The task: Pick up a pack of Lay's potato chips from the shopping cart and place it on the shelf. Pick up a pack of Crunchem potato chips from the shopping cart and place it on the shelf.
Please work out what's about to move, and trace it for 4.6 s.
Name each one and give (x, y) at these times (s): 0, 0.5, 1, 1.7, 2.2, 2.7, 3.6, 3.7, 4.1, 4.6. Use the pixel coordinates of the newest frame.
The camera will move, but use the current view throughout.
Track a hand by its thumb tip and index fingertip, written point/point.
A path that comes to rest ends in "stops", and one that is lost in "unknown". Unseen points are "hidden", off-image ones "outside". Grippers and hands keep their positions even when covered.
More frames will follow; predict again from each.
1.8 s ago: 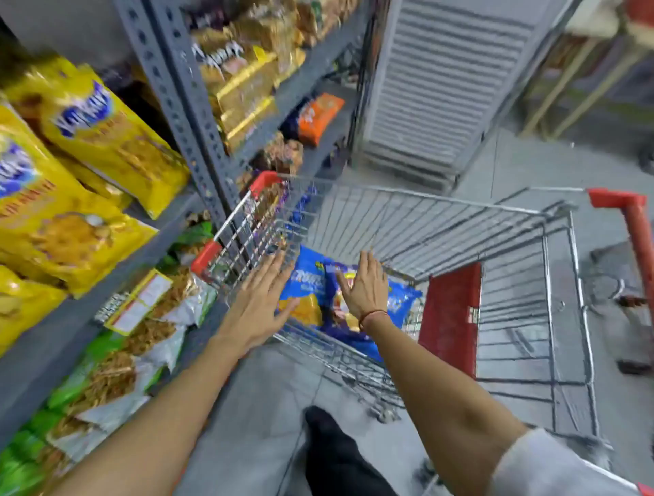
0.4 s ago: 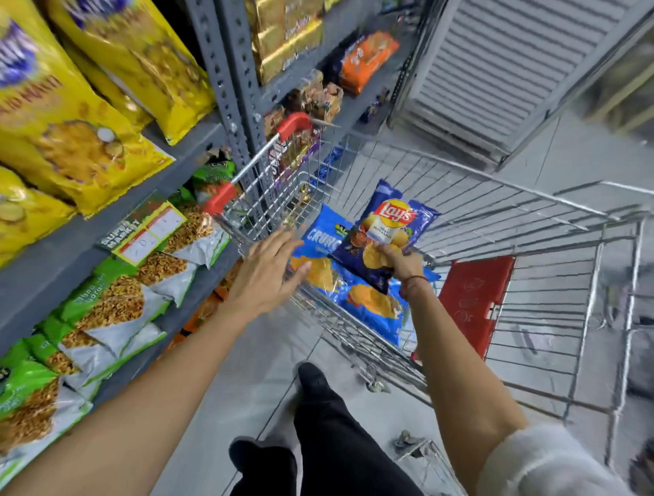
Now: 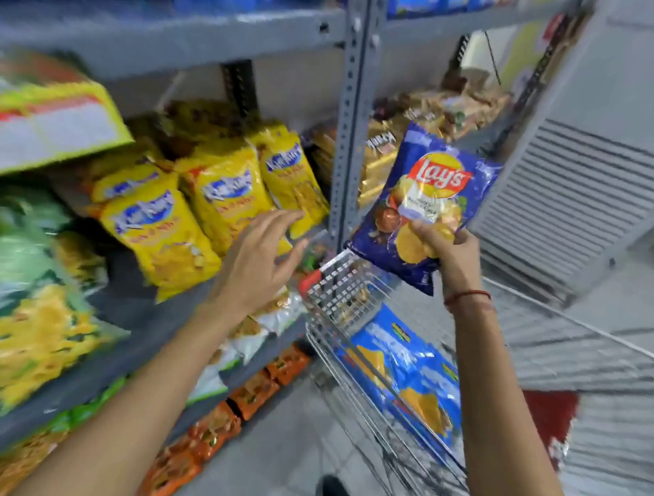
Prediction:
blue Balaji Crunchem chips pack: (380, 354) (380, 354) (380, 354) (380, 354) (380, 354) (380, 354) (382, 345) (387, 341) (416, 286) (402, 84)

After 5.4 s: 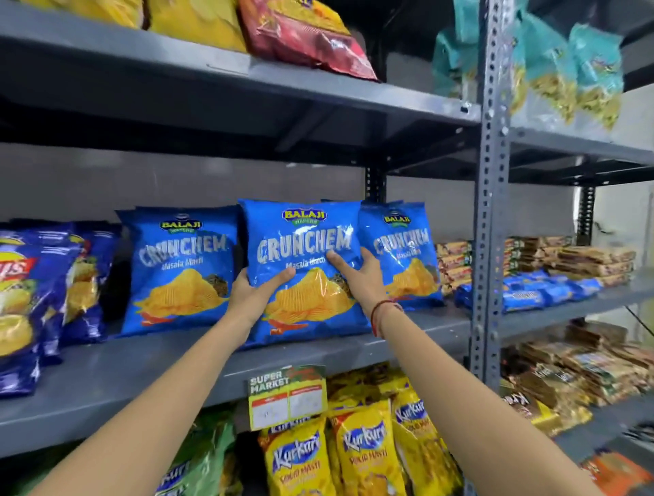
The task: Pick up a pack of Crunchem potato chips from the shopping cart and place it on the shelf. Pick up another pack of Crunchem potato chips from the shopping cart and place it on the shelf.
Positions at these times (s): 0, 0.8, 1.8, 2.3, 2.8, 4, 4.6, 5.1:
blue Balaji Crunchem chips pack: (304, 269) (319, 277) stops
blue Balaji Crunchem chips pack: hidden hidden outside outside outside (270, 246) (167, 282) (161, 292)
left hand: (294, 269)/(275, 263) (417, 396)/(407, 366) outside outside outside (253, 281)/(234, 266) (150, 299)/(134, 293) (67, 296)/(18, 250)
right hand: (328, 251)/(359, 244) (460, 381)/(465, 370) outside outside outside (287, 264)/(311, 243) (189, 279)/(225, 251) (149, 299)/(175, 260)

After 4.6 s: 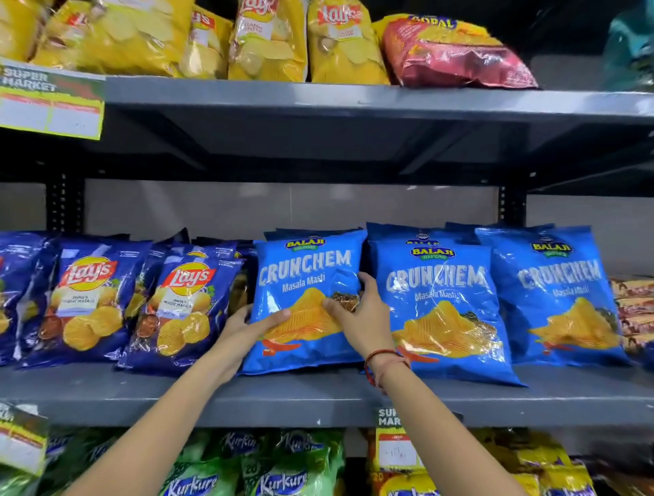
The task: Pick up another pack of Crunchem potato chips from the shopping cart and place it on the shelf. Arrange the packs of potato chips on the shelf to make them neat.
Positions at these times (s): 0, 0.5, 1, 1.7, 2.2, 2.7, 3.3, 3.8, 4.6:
blue Balaji Crunchem chips pack: (305, 299) (302, 307) (293, 317) (293, 317) (293, 317) (299, 317) (301, 292) stops
left hand: (295, 313)/(277, 305) (237, 303)/(210, 262) (148, 360)/(136, 330) (152, 355)/(133, 324) (157, 298)/(143, 272) (287, 295)/(280, 307) (293, 301)/(283, 292) (292, 301)/(268, 287) (419, 309)/(372, 293)
right hand: (323, 298)/(354, 273) (292, 312)/(315, 279) (161, 342)/(207, 316) (188, 330)/(220, 293) (258, 290)/(292, 253) (308, 288)/(334, 306) (315, 277)/(335, 276) (332, 285)/(371, 264) (446, 314)/(482, 299)

